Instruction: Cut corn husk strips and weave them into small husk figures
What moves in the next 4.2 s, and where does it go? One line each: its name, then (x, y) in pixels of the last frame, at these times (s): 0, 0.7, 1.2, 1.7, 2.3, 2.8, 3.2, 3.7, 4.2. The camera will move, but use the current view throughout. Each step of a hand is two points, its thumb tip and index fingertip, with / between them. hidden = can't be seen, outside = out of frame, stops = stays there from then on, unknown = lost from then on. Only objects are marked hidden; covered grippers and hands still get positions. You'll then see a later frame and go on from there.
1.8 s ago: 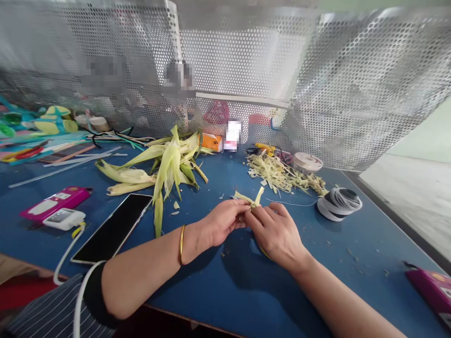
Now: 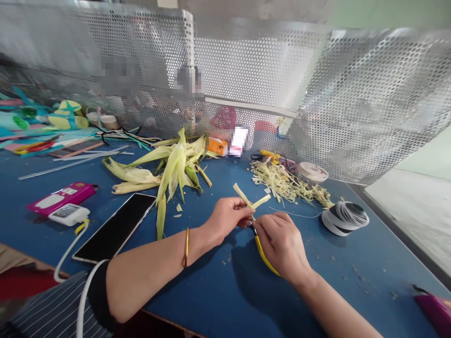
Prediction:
small woven corn husk figure: (252, 207) (258, 229) (261, 229) (262, 230) (258, 224) (258, 226) (253, 206) (257, 209) (255, 210)
left hand: (260, 209)/(254, 214) (266, 228)/(264, 233) (271, 235)/(267, 241) (273, 225)/(266, 243) (266, 215)/(265, 232) (267, 224)/(262, 233) (260, 212)/(261, 211) (260, 214)/(263, 215) (265, 214)/(263, 216)
right hand: (257, 222)/(259, 237) (260, 215)/(258, 222) (263, 214)/(270, 226) (264, 213)/(270, 225) (270, 206)/(266, 215) (264, 217)/(264, 226) (261, 221)/(259, 223) (250, 220)/(250, 229) (253, 222)/(258, 236)

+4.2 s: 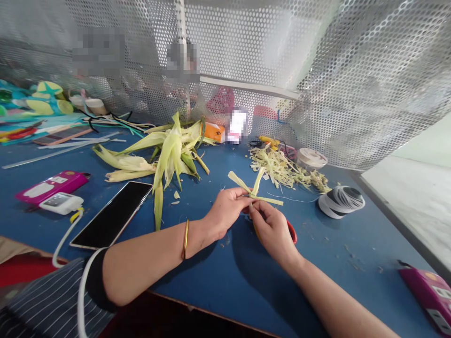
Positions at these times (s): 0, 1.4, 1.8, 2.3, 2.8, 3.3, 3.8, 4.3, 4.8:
small woven corn husk figure: (253, 195) (253, 196) (260, 201) (260, 202) (260, 205) (259, 208) (257, 206) (260, 213) (256, 195)
left hand: (263, 198)/(261, 201) (258, 195)/(254, 203) (266, 199)/(257, 210) (269, 200)/(264, 208) (267, 206)/(265, 213) (265, 208)/(262, 216) (268, 212)/(266, 217) (272, 212)/(266, 222) (257, 190)/(263, 197)
right hand: (250, 207)/(256, 220) (258, 204)/(257, 217) (264, 199)/(261, 195) (263, 196)/(263, 200) (265, 196)/(263, 201) (265, 195)/(264, 200) (260, 199)/(258, 205) (269, 195)/(264, 199) (256, 203)/(252, 211)

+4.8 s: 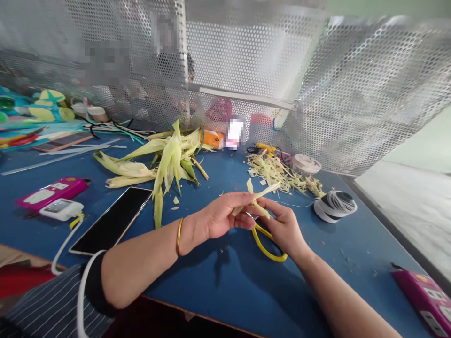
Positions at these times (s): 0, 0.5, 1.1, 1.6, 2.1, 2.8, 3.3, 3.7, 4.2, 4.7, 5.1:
small woven corn husk figure: (254, 200) (253, 200) (253, 206) (251, 201) (249, 202) (252, 204) (246, 199) (253, 207) (259, 224) (251, 206) (252, 204)
left hand: (255, 195)/(260, 202) (253, 200)/(255, 199) (258, 207)/(262, 205) (251, 196)/(258, 201) (249, 192)/(258, 201) (260, 205)/(255, 209) (252, 192)/(251, 203) (256, 202)/(254, 215) (260, 227)/(251, 242) (255, 203)/(253, 216) (254, 202)/(256, 210)
right hand: (254, 208)/(250, 216) (261, 205)/(260, 214) (254, 207)/(254, 217) (253, 208)/(251, 204) (260, 206)/(253, 204) (263, 201)/(261, 209) (259, 204)/(257, 209) (270, 195)/(273, 192) (255, 208)/(259, 219) (257, 215)/(252, 218) (255, 213)/(251, 214)

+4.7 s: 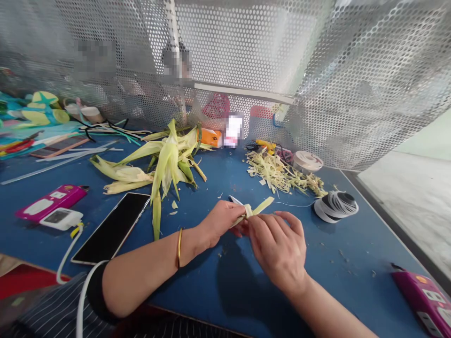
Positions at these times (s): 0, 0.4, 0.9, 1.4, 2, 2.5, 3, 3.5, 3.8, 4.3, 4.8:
left hand: (253, 209)/(252, 222) (252, 209)/(254, 216) (256, 208)/(253, 215) (259, 210)/(260, 214) (252, 205)/(250, 209) (259, 225)/(259, 232) (258, 219)/(253, 214) (255, 215)/(250, 210) (248, 205)/(243, 201) (254, 207)/(245, 204) (257, 212)/(247, 208)
right hand: (255, 222)/(249, 225) (252, 220)/(249, 221) (246, 227)/(235, 220) (259, 210)/(261, 220) (255, 218)/(251, 221) (262, 210)/(261, 219) (259, 208)/(266, 222) (255, 206)/(261, 218) (253, 208)/(256, 209) (258, 207)/(251, 205) (258, 207)/(261, 206)

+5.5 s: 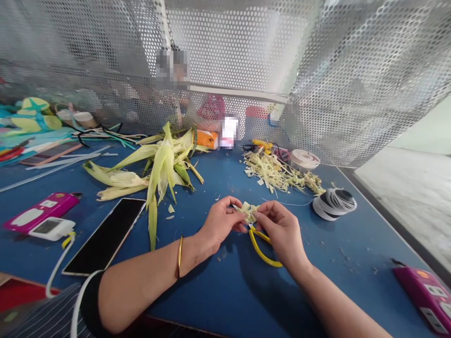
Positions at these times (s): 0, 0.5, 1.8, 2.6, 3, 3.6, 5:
small woven corn husk figure: (249, 212) (248, 214) (252, 232) (257, 231) (257, 231) (257, 232) (247, 205)
left hand: (249, 213)/(242, 208) (253, 215)/(245, 210) (251, 229)/(256, 233) (261, 240)/(258, 240) (257, 239)/(258, 245) (268, 240)/(257, 247) (249, 215)/(248, 216)
right hand: (252, 211)/(256, 213) (252, 214)/(252, 216) (253, 220)/(256, 225) (251, 212)/(253, 221) (256, 217)/(256, 218) (253, 213)/(255, 216) (249, 226)/(240, 221)

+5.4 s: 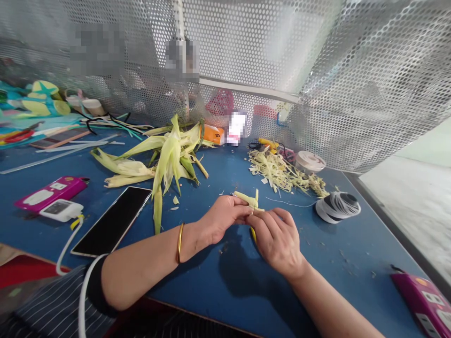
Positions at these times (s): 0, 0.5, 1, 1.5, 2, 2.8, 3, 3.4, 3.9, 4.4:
small woven corn husk figure: (252, 202) (252, 202) (252, 203) (252, 205) (254, 209) (255, 214) (256, 218) (257, 230) (259, 225) (250, 205)
left hand: (259, 212)/(256, 214) (260, 209)/(260, 209) (258, 209)/(260, 210) (259, 211)/(256, 204) (255, 212)/(259, 211) (262, 221)/(259, 225) (265, 227)/(259, 231) (269, 229)/(252, 241) (268, 226)/(259, 242) (253, 194)/(248, 218)
right hand: (254, 222)/(247, 221) (253, 226)/(244, 227) (251, 224)/(245, 231) (248, 232)/(240, 239) (276, 196)/(270, 202) (262, 204)/(264, 215) (258, 206)/(258, 210) (252, 212)/(255, 220) (260, 203)/(260, 212) (253, 214)/(256, 219)

